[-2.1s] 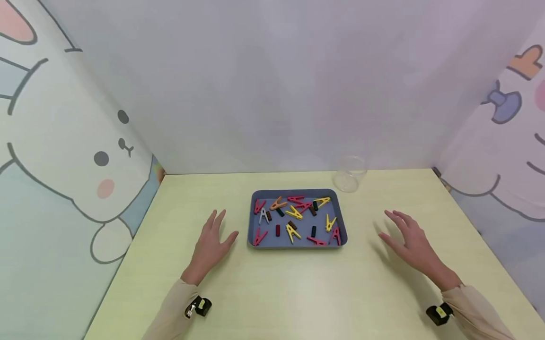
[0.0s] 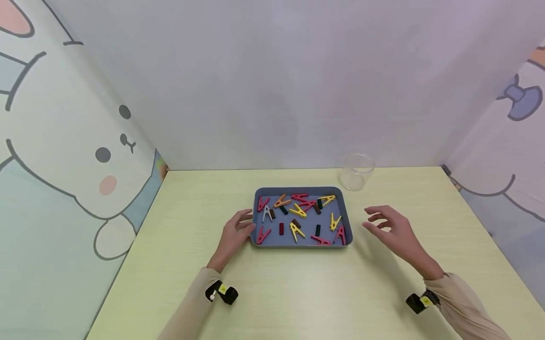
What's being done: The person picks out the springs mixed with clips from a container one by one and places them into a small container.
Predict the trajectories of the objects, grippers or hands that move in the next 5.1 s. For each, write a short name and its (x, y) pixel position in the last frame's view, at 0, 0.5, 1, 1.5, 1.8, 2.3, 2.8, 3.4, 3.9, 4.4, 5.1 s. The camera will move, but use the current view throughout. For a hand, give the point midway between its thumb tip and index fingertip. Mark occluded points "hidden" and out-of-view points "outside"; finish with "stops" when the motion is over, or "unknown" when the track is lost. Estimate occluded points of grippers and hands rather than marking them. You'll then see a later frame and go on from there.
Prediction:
right hand: (368, 219) (361, 218) (353, 218) (345, 219) (341, 220) (334, 222) (328, 224) (322, 228) (318, 232) (317, 233) (320, 229)

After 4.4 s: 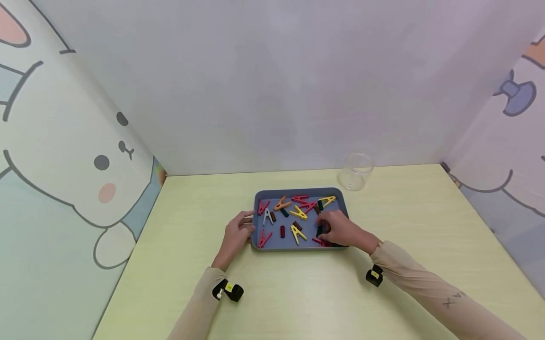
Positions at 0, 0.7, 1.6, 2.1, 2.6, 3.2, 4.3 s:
black coil spring: (319, 230) (320, 227) (326, 213) (331, 207) (336, 199) (343, 192) (357, 177)
right hand: (318, 235) (321, 231) (329, 218) (334, 211) (340, 204) (345, 195) (361, 179)

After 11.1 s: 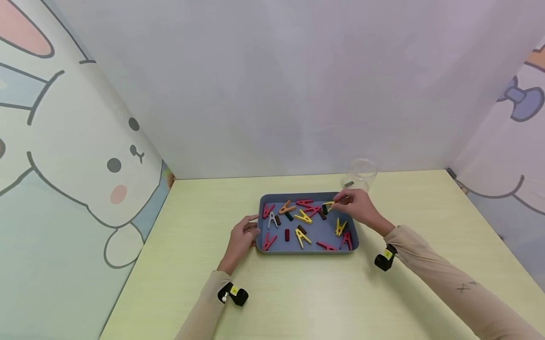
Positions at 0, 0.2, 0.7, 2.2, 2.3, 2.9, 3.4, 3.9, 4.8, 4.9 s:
brown coil spring: (323, 214) (323, 214) (323, 214) (321, 215) (322, 215) (324, 216) (325, 214) (327, 212) (332, 205) (333, 204)
right hand: (335, 206) (334, 209) (329, 216) (326, 219) (326, 218) (330, 218) (331, 216) (333, 214) (339, 207) (340, 205)

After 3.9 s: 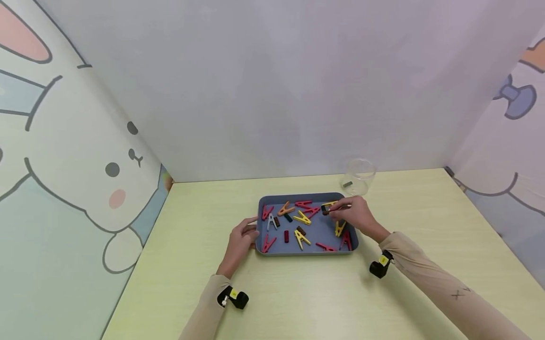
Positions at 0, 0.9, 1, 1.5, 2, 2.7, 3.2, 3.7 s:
brown coil spring: (326, 212) (331, 205) (331, 204) (337, 199) (343, 192) (349, 186) (353, 180) (357, 177)
right hand: (332, 214) (338, 207) (338, 205) (344, 200) (351, 193) (359, 186) (362, 181) (366, 177)

